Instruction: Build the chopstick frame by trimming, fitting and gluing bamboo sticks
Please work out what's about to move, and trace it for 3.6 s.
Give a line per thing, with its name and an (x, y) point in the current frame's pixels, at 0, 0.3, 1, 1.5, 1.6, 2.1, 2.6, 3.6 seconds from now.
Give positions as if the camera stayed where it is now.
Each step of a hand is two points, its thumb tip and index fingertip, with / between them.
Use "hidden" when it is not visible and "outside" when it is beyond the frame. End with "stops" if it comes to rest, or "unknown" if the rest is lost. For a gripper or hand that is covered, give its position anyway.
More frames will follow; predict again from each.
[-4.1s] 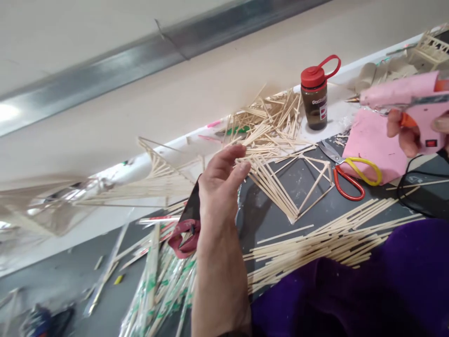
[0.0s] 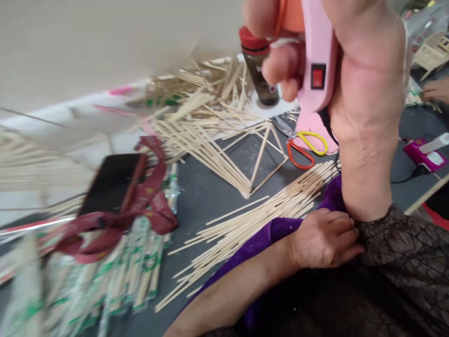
pink hot glue gun: (317, 37) hidden (152, 80) (166, 86) (174, 82) (183, 74) (181, 66) (218, 80)
left hand: (362, 249)/(354, 239) (281, 171)/(290, 164) (70, 77)/(116, 86) (77, 86)/(99, 85) (88, 86)/(110, 82) (235, 140)/(206, 95) (229, 133)/(201, 92) (184, 132)/(165, 113)

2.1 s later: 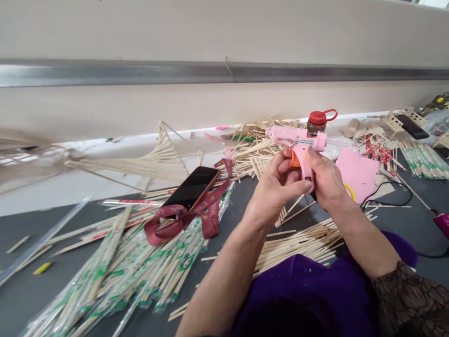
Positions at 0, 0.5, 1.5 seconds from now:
left hand: (314, 183)/(302, 156) (315, 180)/(301, 154) (265, 167)/(261, 155)
right hand: (306, 143)/(287, 157) (308, 144)/(288, 156) (294, 147)/(297, 159)

